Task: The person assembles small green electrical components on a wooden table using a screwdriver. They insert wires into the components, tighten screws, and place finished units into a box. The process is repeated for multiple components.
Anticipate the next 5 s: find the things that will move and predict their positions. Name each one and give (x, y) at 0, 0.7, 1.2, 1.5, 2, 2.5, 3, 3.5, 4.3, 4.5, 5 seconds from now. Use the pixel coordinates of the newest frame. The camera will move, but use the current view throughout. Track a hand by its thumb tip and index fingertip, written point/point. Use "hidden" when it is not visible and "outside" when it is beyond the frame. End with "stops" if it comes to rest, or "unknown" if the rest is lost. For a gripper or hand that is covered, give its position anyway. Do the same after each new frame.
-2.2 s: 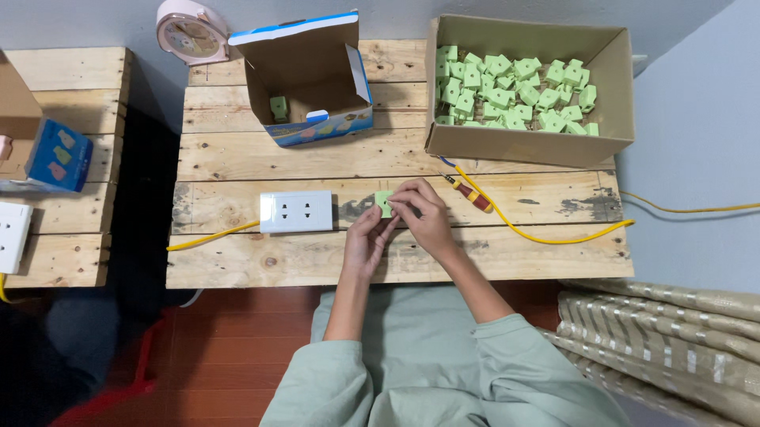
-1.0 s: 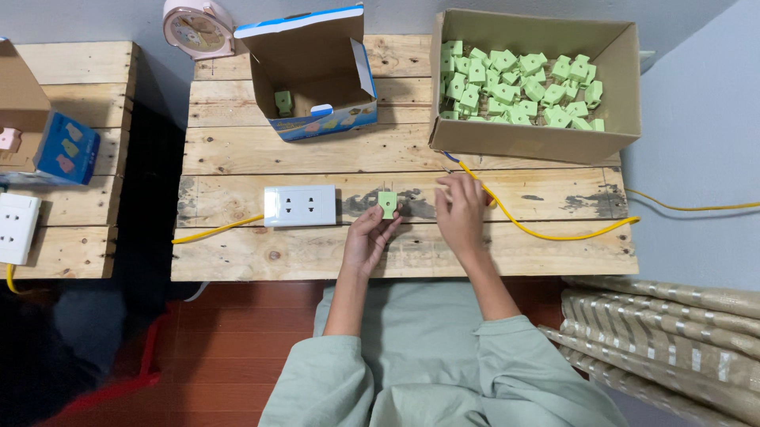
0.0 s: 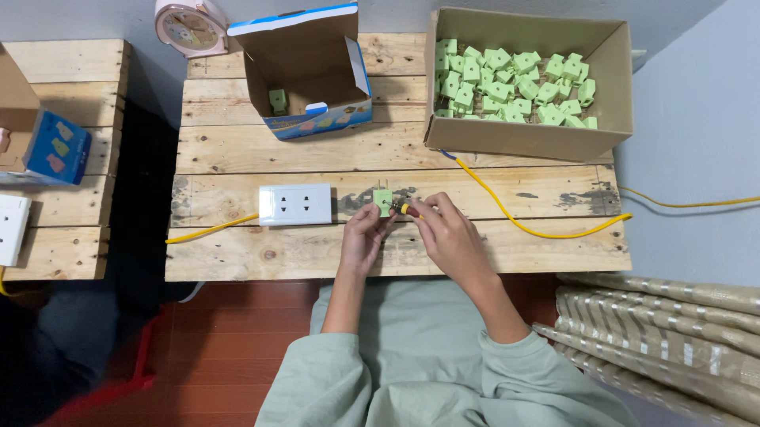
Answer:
red and yellow screwdriver: (413, 211) (408, 193) (416, 204) (418, 203) (421, 206) (424, 212) (425, 215) (427, 215) (430, 219) stops
left hand: (376, 205)/(381, 205) (377, 206)/(381, 206) (380, 205)/(384, 205) (380, 206)/(385, 206) (381, 207)/(385, 206) (387, 207)/(391, 205) (382, 207)/(385, 207) (384, 208)/(387, 206) (386, 207)/(389, 206) (387, 208)/(390, 206) (394, 213)/(391, 204)
right hand: (417, 219)/(412, 204) (413, 198)/(413, 174) (417, 207)/(430, 182) (408, 201)/(429, 199) (417, 220)/(433, 195) (421, 214)/(439, 210) (422, 221)/(435, 197) (428, 217)/(447, 217) (424, 226)/(439, 216) (432, 217)/(445, 223) (439, 213)/(443, 232)

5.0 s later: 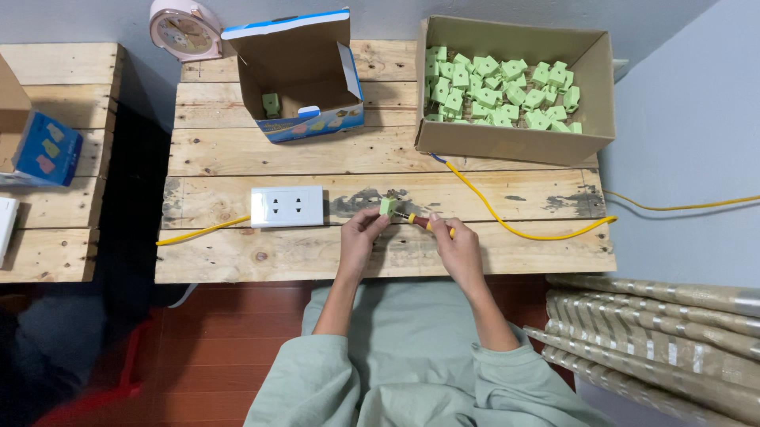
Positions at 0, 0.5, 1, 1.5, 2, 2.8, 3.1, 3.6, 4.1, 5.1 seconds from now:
green plastic plug: (387, 206) (389, 208) (292, 90) (301, 95) hidden hidden (290, 97) stops
red and yellow screwdriver: (427, 223) (433, 218) (436, 203) (432, 202) stops
left hand: (388, 217)/(384, 208) (395, 220)/(384, 203) (294, 98)/(287, 85) (288, 85)/(281, 88) (288, 97)/(286, 92) (279, 83)/(280, 83) (431, 91)/(433, 83) (441, 90)/(437, 91) (444, 75)/(445, 78) (365, 184)/(367, 189)
right hand: (432, 216)/(436, 235) (446, 211)/(442, 228) (437, 207)/(446, 211) (430, 207)/(439, 209) (431, 208)/(438, 209) (430, 209)/(438, 209) (428, 208)/(440, 202) stops

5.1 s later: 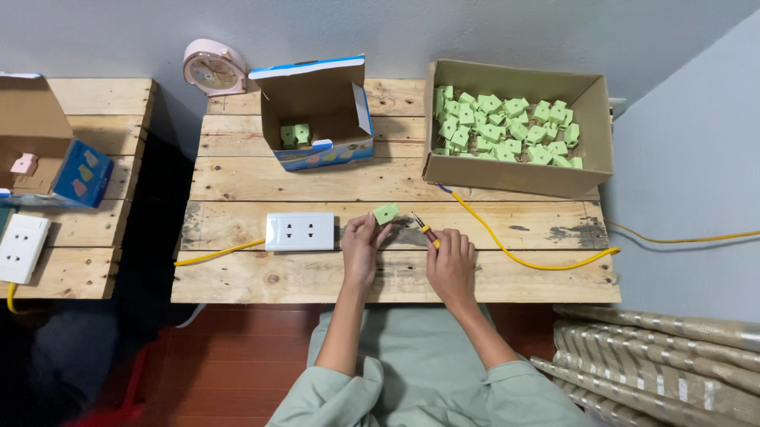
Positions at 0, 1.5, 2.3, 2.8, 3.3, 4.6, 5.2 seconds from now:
red and yellow screwdriver: (430, 235) (418, 229) (414, 207) (422, 204) (425, 206) stops
green plastic plug: (386, 213) (400, 223) stops
left hand: (369, 215)/(371, 219) (393, 223)/(389, 217) (400, 215)/(396, 208) stops
right hand: (431, 245)/(435, 235) (410, 229)/(417, 218) (413, 210)/(408, 198) (431, 201)/(423, 190) (439, 198)/(432, 190) (431, 204)/(434, 199) (425, 205)/(433, 197)

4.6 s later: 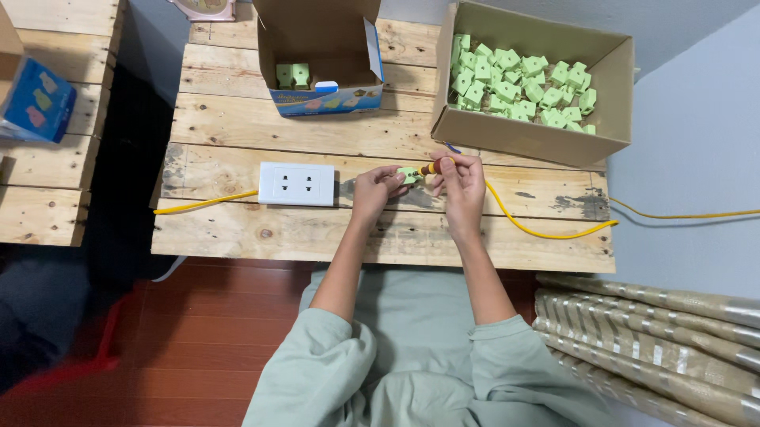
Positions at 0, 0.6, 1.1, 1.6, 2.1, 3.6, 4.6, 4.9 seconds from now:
red and yellow screwdriver: (436, 167) (435, 165) (433, 163) (436, 167) (432, 165) (443, 128) (453, 161) (453, 161)
left hand: (404, 175)/(400, 168) (404, 174)/(400, 169) (399, 172)/(395, 168) (399, 173)/(395, 171) (398, 174)/(393, 170) (391, 136)/(388, 131) (395, 188)/(390, 164) (400, 192)/(393, 164)
right hand: (447, 158)/(448, 154) (440, 159)/(448, 151) (444, 157)/(437, 141) (437, 162)/(443, 149) (441, 165)/(437, 146) (458, 129)/(456, 112) (400, 184)/(405, 167) (400, 185)/(401, 171)

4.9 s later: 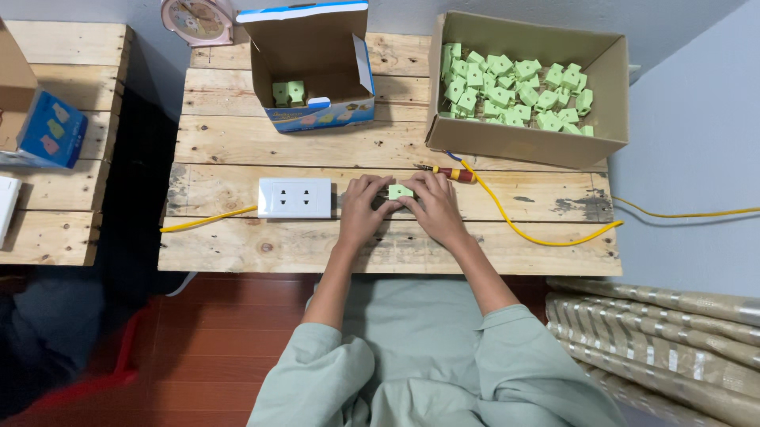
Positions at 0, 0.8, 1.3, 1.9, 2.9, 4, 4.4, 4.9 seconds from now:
green plastic plug: (400, 192) (398, 197) (401, 198) (396, 214) (399, 213) (392, 212) stops
left hand: (400, 205)/(391, 178) (400, 208)/(391, 188) (396, 202)/(392, 194) (384, 208)/(385, 204) (401, 217)/(398, 201) (402, 221)/(397, 200) stops
right hand: (399, 199)/(400, 184) (407, 191)/(402, 181) (410, 198)/(404, 189) (403, 209)/(406, 199) (402, 210)/(398, 206) stops

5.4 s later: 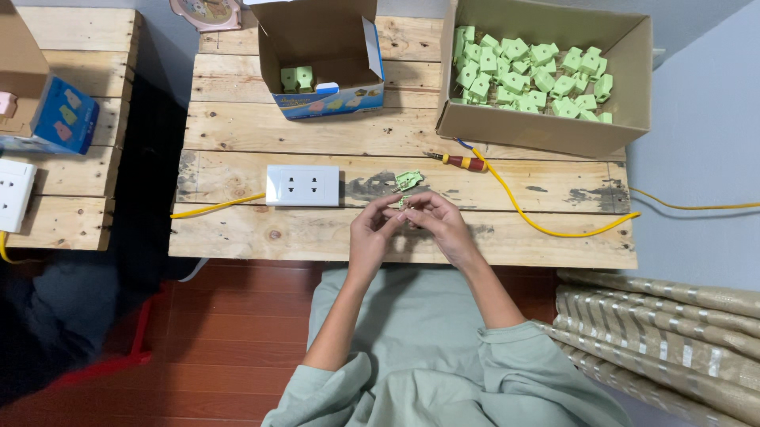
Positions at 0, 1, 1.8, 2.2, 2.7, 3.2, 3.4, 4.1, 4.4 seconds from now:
small metal plug pin: hidden hidden hidden hidden (404, 214) (408, 218) (407, 226) (413, 219) (417, 222)
left hand: (406, 215)/(401, 194) (409, 216)/(404, 195) (404, 217)/(399, 199) (403, 216)/(400, 198) (404, 216)/(397, 195) (406, 225)/(404, 212) (404, 234)/(407, 224) (412, 227)/(410, 211) (415, 232)/(412, 220)
right hand: (408, 210)/(407, 199) (418, 199)/(409, 201) (409, 204)/(402, 202) (407, 208)/(402, 204) (409, 208)/(407, 205) (410, 216)/(408, 215) (417, 231)/(410, 227) (422, 215)/(417, 219) (424, 218)/(422, 221)

